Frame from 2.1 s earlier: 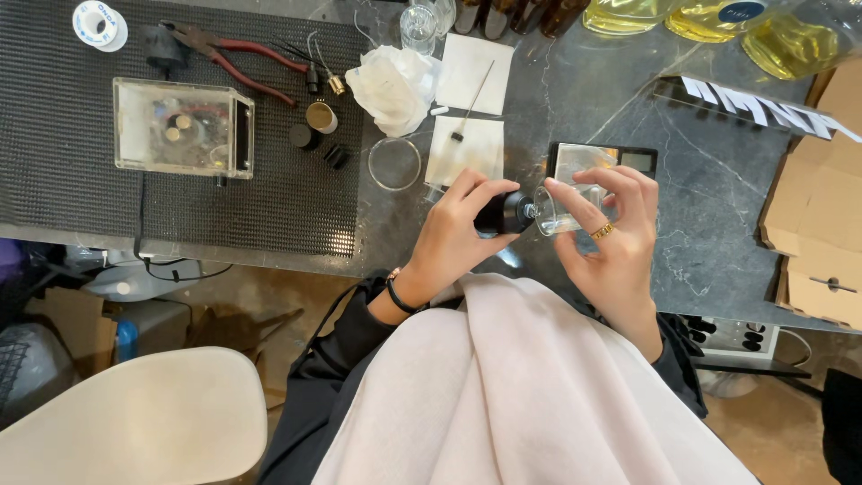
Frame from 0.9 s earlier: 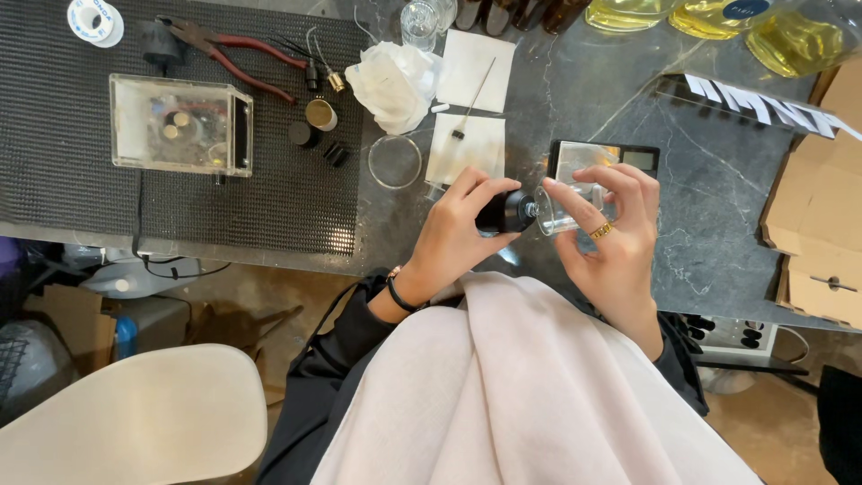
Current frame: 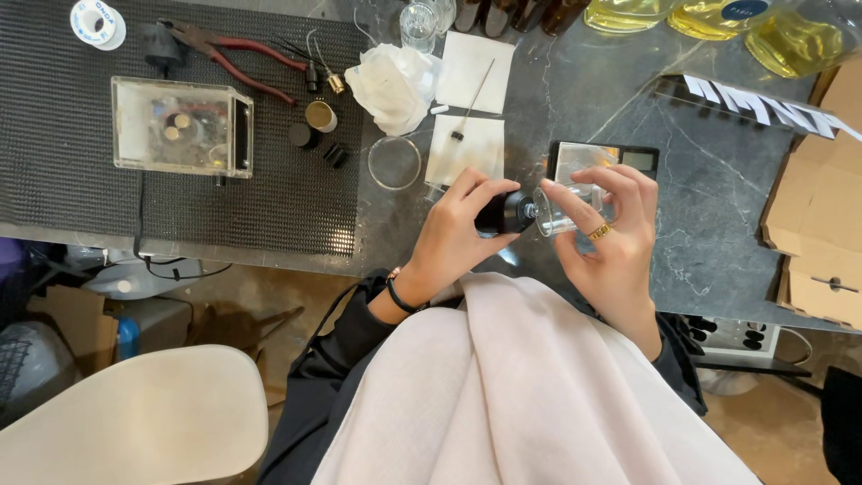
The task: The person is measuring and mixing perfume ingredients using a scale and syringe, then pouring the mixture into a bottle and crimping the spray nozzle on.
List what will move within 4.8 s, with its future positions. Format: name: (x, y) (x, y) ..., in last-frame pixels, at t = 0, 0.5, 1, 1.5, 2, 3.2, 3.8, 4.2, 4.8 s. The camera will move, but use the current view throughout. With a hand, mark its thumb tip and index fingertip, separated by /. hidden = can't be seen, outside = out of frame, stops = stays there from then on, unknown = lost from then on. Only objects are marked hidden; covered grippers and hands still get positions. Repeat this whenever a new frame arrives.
black perfume bottle: (504, 212) (504, 213) (504, 213) (504, 213) (501, 211) (473, 221) stops
small glass beaker: (566, 209) (566, 210) (566, 210) (565, 208) (560, 202) (513, 150) (497, 144) (504, 151) (494, 150)
left hand: (512, 233)/(518, 185) (512, 233)/(518, 186) (512, 234)/(517, 185) (511, 235)/(518, 184) (516, 232)/(517, 183) (485, 244)/(483, 200) stops
right hand: (583, 223)/(546, 183) (582, 224)/(546, 184) (581, 222)/(545, 182) (581, 221)/(545, 182) (565, 215)/(554, 171) (515, 158)/(496, 131) (499, 163)/(490, 123) (496, 169)/(497, 127) (506, 158)/(471, 136)

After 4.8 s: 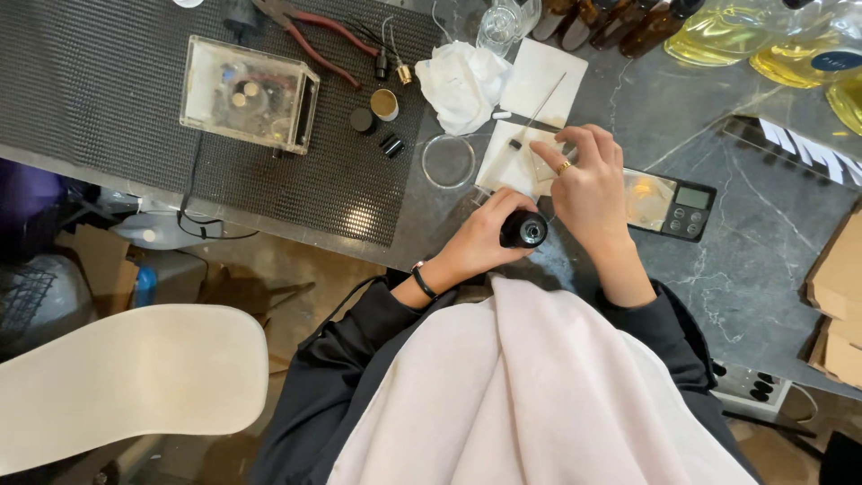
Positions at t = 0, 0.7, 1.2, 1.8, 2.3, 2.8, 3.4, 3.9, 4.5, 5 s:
small glass beaker: (556, 164) (607, 111) (538, 70) (539, 60) stops
silver spray pump with dip tube: hidden hidden hidden hidden hidden hidden (459, 47) (436, 35) hidden hidden
black spray pump with dip tube: (381, 65) (381, 65) (381, 65) (381, 65) (381, 65) (381, 65) (381, 65) (381, 65) (391, 55) (404, 42)
right hand: (566, 173)/(536, 147) (579, 126)/(614, 89) (522, 97)/(552, 40) (493, 152)/(489, 152) (369, 91)/(346, 79) (395, 63)/(379, 64) (465, 84)/(459, 88) (460, 45)/(457, 37) (394, 60)/(381, 56) (402, 54)/(397, 36)

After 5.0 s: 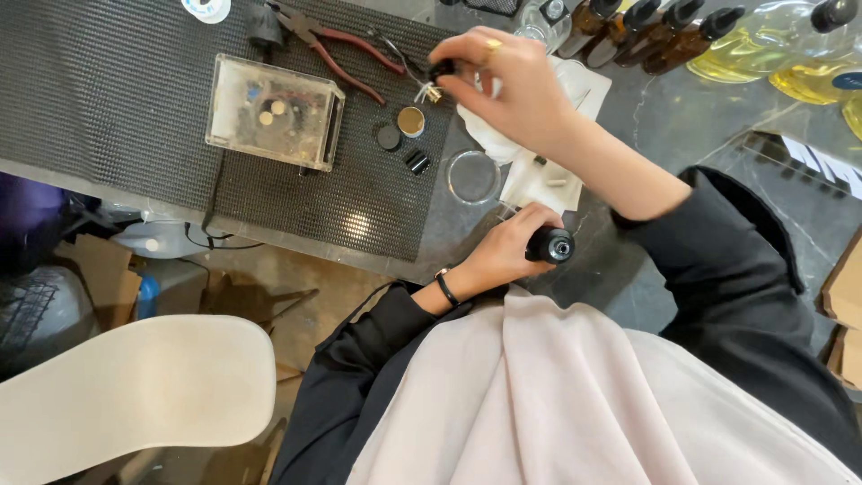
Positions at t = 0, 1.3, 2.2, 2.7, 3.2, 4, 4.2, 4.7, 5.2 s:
black perfume bottle: (550, 245) (545, 243) (544, 242) (543, 240) (527, 283) (134, 219) (119, 154) (161, 80) (163, 110)
black spray pump with dip tube: (442, 69) (573, 249) hidden hidden hidden (134, 176) (129, 114) hidden hidden
black rubber grip sheet: (267, 26) (267, 26) (267, 26) (267, 26) (267, 26) (269, 19) (244, 3) (216, 52) (186, 85)
left hand: (550, 262)/(559, 231) (555, 267)/(563, 224) (553, 263)/(562, 224) (556, 266)/(567, 220) (544, 312)/(555, 253) (132, 210)/(153, 177) (125, 150)/(144, 118) (168, 81)/(177, 18) (185, 109)/(204, 72)
right hand: (442, 81)/(437, 64) (575, 255)/(574, 241) (551, 254)/(581, 247) (566, 248)/(573, 249) (545, 261)/(575, 277) (264, 43)/(266, 9) (235, 20)/(242, 1) (229, 76)/(229, 52) (200, 100)/(201, 62)

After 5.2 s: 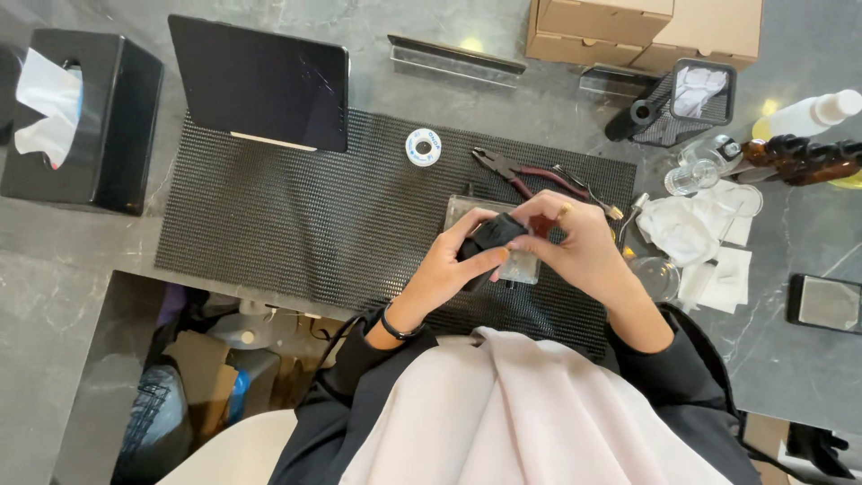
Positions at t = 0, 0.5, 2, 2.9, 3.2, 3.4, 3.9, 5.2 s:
black perfume bottle: (477, 253) (442, 265) (435, 281) (474, 285) (470, 313) (473, 336) (464, 305) (472, 316)
black rubber grip sheet: (496, 233) (451, 223) (446, 269) (483, 274) (484, 304) (484, 323) (479, 294) (487, 280)
red-handled pliers: (521, 175) (521, 174) (525, 276) (552, 284) (551, 307) (555, 319) (549, 300) (542, 304)
left hand: (506, 254)/(511, 222) (440, 229)/(454, 220) (462, 290)/(476, 253) (506, 312)/(498, 281) (475, 358)/(497, 319) (464, 375)/(491, 358) (478, 344)/(492, 316) (467, 333)/(500, 329)
right hand: (509, 245)/(513, 216) (531, 205)/(543, 183) (548, 326)/(550, 309) (596, 333)/(593, 318) (606, 357)/(605, 337) (613, 355)/(607, 338) (603, 352)/(599, 335) (590, 364)/(554, 339)

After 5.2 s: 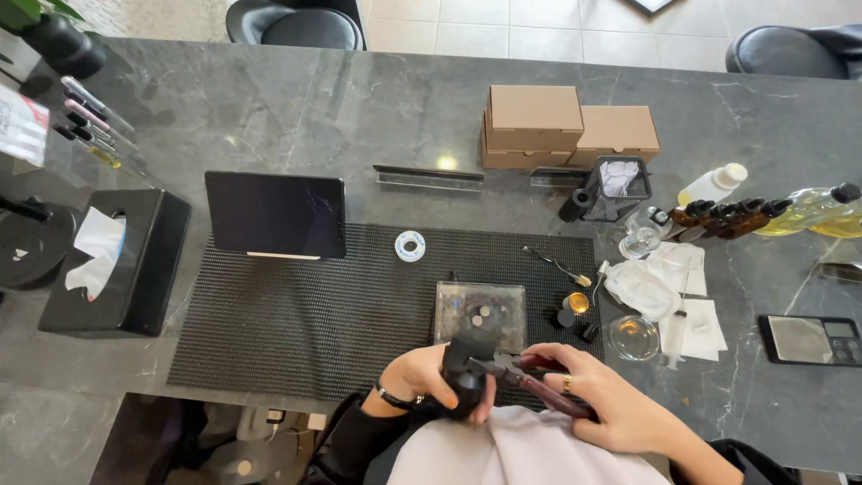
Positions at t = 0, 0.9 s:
left hand: (459, 404)/(489, 400) (455, 391)/(498, 368)

